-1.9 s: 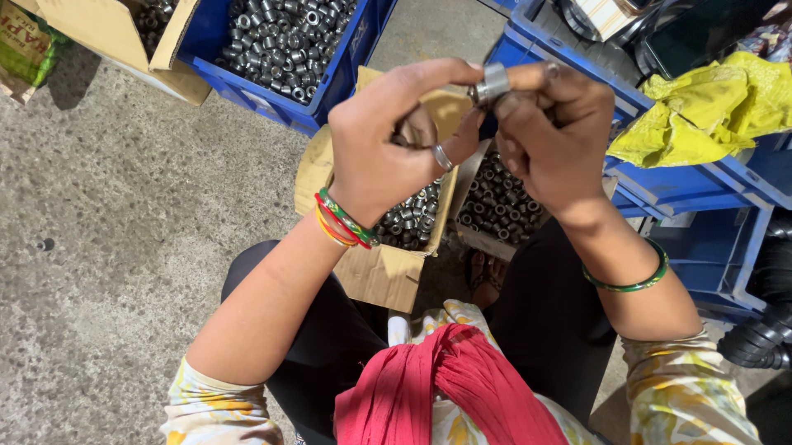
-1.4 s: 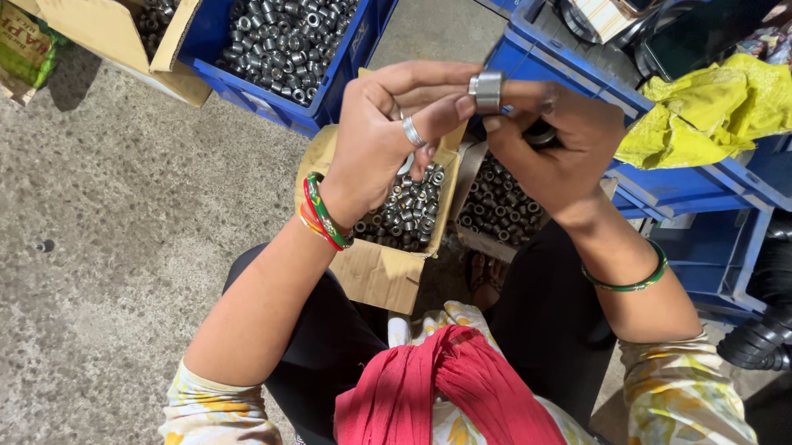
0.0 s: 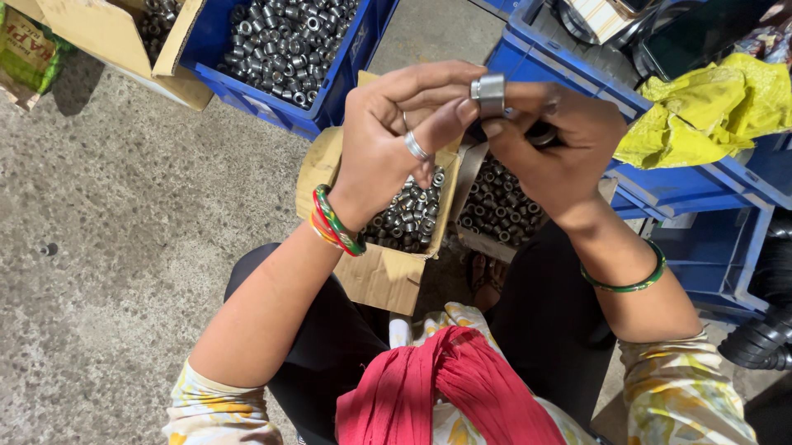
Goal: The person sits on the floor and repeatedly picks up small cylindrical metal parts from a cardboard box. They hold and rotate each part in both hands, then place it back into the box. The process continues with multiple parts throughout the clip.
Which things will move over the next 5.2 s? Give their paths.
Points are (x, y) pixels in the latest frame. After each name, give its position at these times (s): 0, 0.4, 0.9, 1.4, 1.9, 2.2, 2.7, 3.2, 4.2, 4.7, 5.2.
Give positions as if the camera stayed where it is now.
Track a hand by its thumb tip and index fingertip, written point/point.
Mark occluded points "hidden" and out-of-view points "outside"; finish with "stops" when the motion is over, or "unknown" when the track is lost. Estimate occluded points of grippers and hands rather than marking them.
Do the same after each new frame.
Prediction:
small steel cylindrical part: (489, 95) (491, 92) (495, 86) (504, 106) hidden hidden hidden hidden hidden hidden hidden
small steel cylindrical part: hidden hidden hidden (415, 123) (405, 143) (416, 151) (481, 79) (488, 90) (492, 79) (501, 86) (491, 95)
few dark steel cylindrical parts: (541, 133) (539, 134) (523, 153) (496, 158) (486, 151) (477, 160) (549, 127) (550, 139) (554, 123) (555, 126) (547, 136)
left hand: (467, 113)/(477, 74) (474, 121)/(472, 68) (467, 122)/(486, 90) (483, 124)/(477, 52) (336, 31)/(407, 31) (357, 19)/(438, 37) (448, 75)/(485, 61) (454, 86)/(490, 66) (484, 116)/(476, 68) (482, 122)/(480, 70) (468, 108)/(482, 72)
right hand: (495, 114)/(494, 96) (502, 110)/(494, 102) (512, 90)/(497, 109) (521, 55)/(460, 114) (438, 145)/(429, 120) (428, 161)/(425, 145) (494, 93)/(509, 88) (498, 102)/(514, 84) (514, 89)/(516, 85) (522, 92)/(510, 99) (503, 111)/(504, 102)

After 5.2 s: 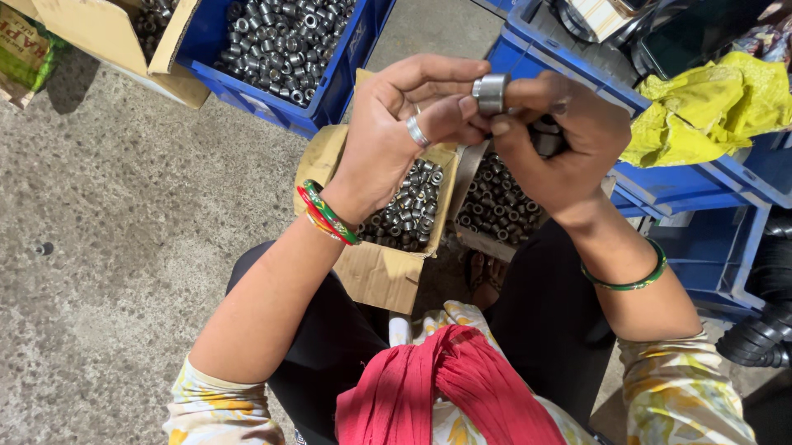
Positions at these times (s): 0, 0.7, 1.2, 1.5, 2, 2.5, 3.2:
small steel cylindrical part: (490, 94) (504, 83) (491, 85) (493, 89) (495, 86) (480, 73) (485, 98)
few dark steel cylindrical parts: (546, 135) (525, 156) (545, 126) (544, 126) (522, 152) (520, 148) (505, 128)
left hand: (467, 107)/(480, 70) (479, 131)/(483, 92) (473, 106)/(481, 61) (474, 124)/(474, 74) (481, 122)/(478, 64) (467, 99)/(466, 49) (446, 89)/(455, 56)
right hand: (502, 109)/(502, 101) (520, 92)/(502, 104) (502, 102)/(501, 97) (513, 106)/(506, 107) (514, 86)/(498, 98) (513, 83)/(503, 73) (489, 80)/(474, 98)

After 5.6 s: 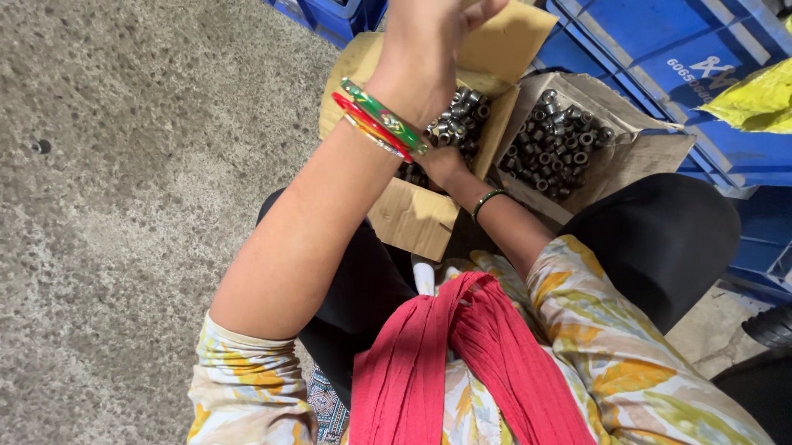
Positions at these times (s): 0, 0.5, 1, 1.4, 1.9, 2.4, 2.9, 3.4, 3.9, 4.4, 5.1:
handful of steel cylindrical parts: hidden hidden (456, 105) (487, 81) (477, 64) (483, 96) (482, 79) (487, 75) (483, 62) (487, 67) (467, 34)
small steel cylindrical part: hidden hidden hidden hidden hidden (501, 32) outside outside outside outside (534, 5)
right hand: (416, 148)/(398, 136) (414, 160)/(393, 155) (445, 138)/(421, 107) (480, 127)/(459, 53) (540, 31)/outside (513, 52)/(512, 30) (569, 2)/outside outside (551, 5)/outside outside (554, 11)/(548, 7)

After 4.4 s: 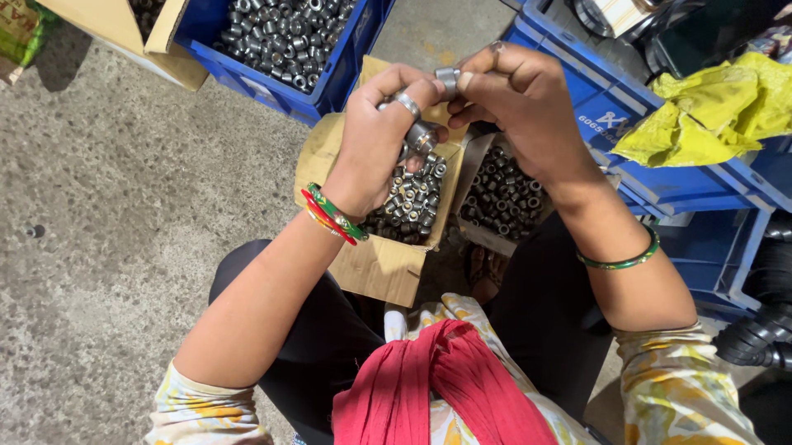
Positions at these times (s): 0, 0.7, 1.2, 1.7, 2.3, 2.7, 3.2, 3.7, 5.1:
handful of steel cylindrical parts: (417, 132) (398, 109) (410, 142) (405, 114) (414, 147) (409, 121) (411, 142) (400, 116) (398, 130)
small steel cylindrical part: (447, 82) (447, 85) (454, 83) (462, 91) (463, 94) (465, 92) (453, 93) (462, 95) (451, 93)
left hand: (432, 84)/(439, 94) (436, 94)/(432, 102) (424, 84)/(442, 94) (452, 112)/(440, 100) (431, 96)/(447, 104) (456, 121)/(445, 97) (432, 96)/(446, 105) (450, 116)/(447, 102) (433, 104)/(443, 100)
right hand: (466, 79)/(456, 81) (463, 89)/(459, 85) (469, 94)/(474, 85) (481, 94)/(481, 97) (480, 103)/(486, 97) (485, 96)/(485, 97) (471, 102)/(477, 97) (481, 94)/(481, 96) (464, 111)/(469, 98)

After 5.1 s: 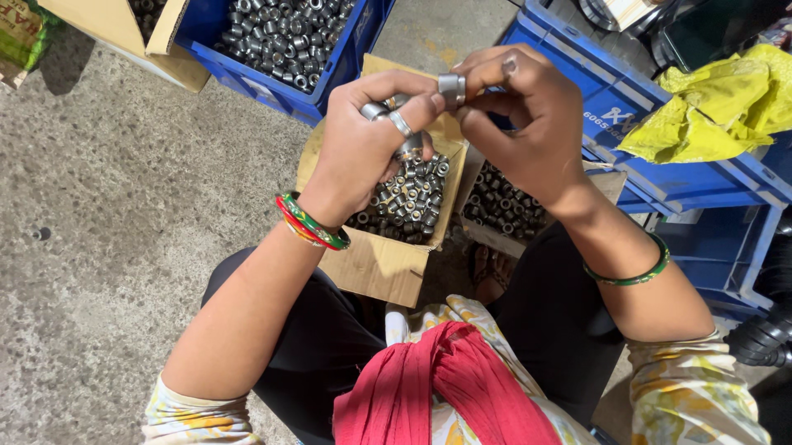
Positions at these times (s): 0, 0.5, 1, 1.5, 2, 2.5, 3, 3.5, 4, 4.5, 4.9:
handful of steel cylindrical parts: (398, 129) (397, 124) (414, 150) (374, 114) (379, 122) (393, 114) (395, 116) (416, 135) (419, 133) (418, 140) (420, 131)
small steel cylindrical part: (452, 90) (457, 83) (479, 78) (462, 110) (457, 104) (499, 98) (490, 111) (525, 94) (526, 95) (526, 95) (519, 114)
small steel cylindrical part: hidden hidden hidden hidden hidden hidden (432, 105) (462, 75) (457, 78) (461, 85) (471, 89)
left hand: (434, 102)/(444, 98) (449, 114)/(445, 90) (408, 97)/(428, 89) (348, 53)/(370, 61) (354, 65)/(377, 69) (367, 66)/(392, 68) (373, 68)/(396, 77) (428, 80)/(449, 84) (431, 77)/(453, 86) (445, 97)/(454, 98) (462, 121)/(458, 97)
right hand: (466, 108)/(470, 95) (483, 85)/(471, 62) (501, 73)/(472, 60) (488, 98)/(452, 89) (481, 92)/(455, 76) (458, 98)/(456, 82) (434, 123)/(441, 83) (469, 92)/(473, 51) (471, 89)/(474, 69) (481, 87)/(468, 77) (492, 81)/(475, 88)

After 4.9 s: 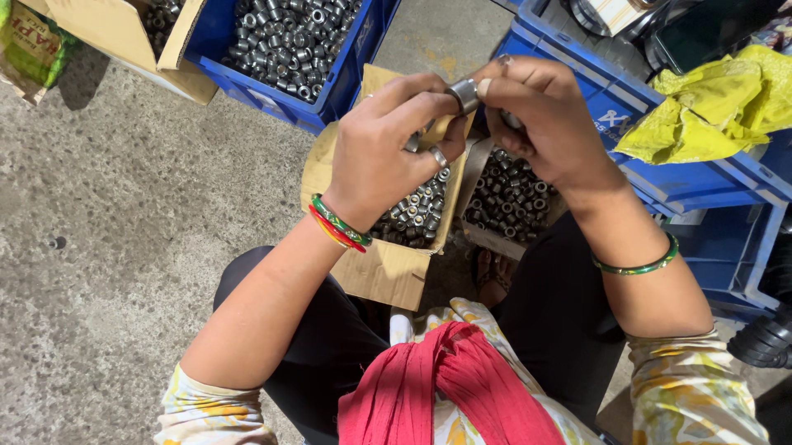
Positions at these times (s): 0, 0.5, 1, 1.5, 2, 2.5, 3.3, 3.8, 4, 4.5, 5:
handful of steel cylindrical parts: (416, 136) (415, 140) (415, 141) (394, 113) (391, 119) (407, 134) (405, 132) (417, 137) (416, 140) (405, 114) (412, 139)
small steel cylindrical part: (511, 117) (526, 103) (524, 104) (521, 98) (521, 99) (518, 106) (526, 108) (531, 109) (527, 109) (521, 103) (527, 115)
small steel cylindrical part: (464, 95) (456, 85) (456, 89) (459, 89) (452, 87) (446, 87) (464, 86) (461, 85) stops
left hand: (456, 126)/(451, 103) (436, 95)/(450, 96) (435, 94)/(448, 98) (450, 107)/(446, 105) (440, 98)/(442, 102) (424, 75)/(441, 94) (457, 117)/(454, 94) (433, 80)/(456, 100) (438, 84)/(455, 104) (460, 112)/(450, 99) (440, 95)/(447, 100)

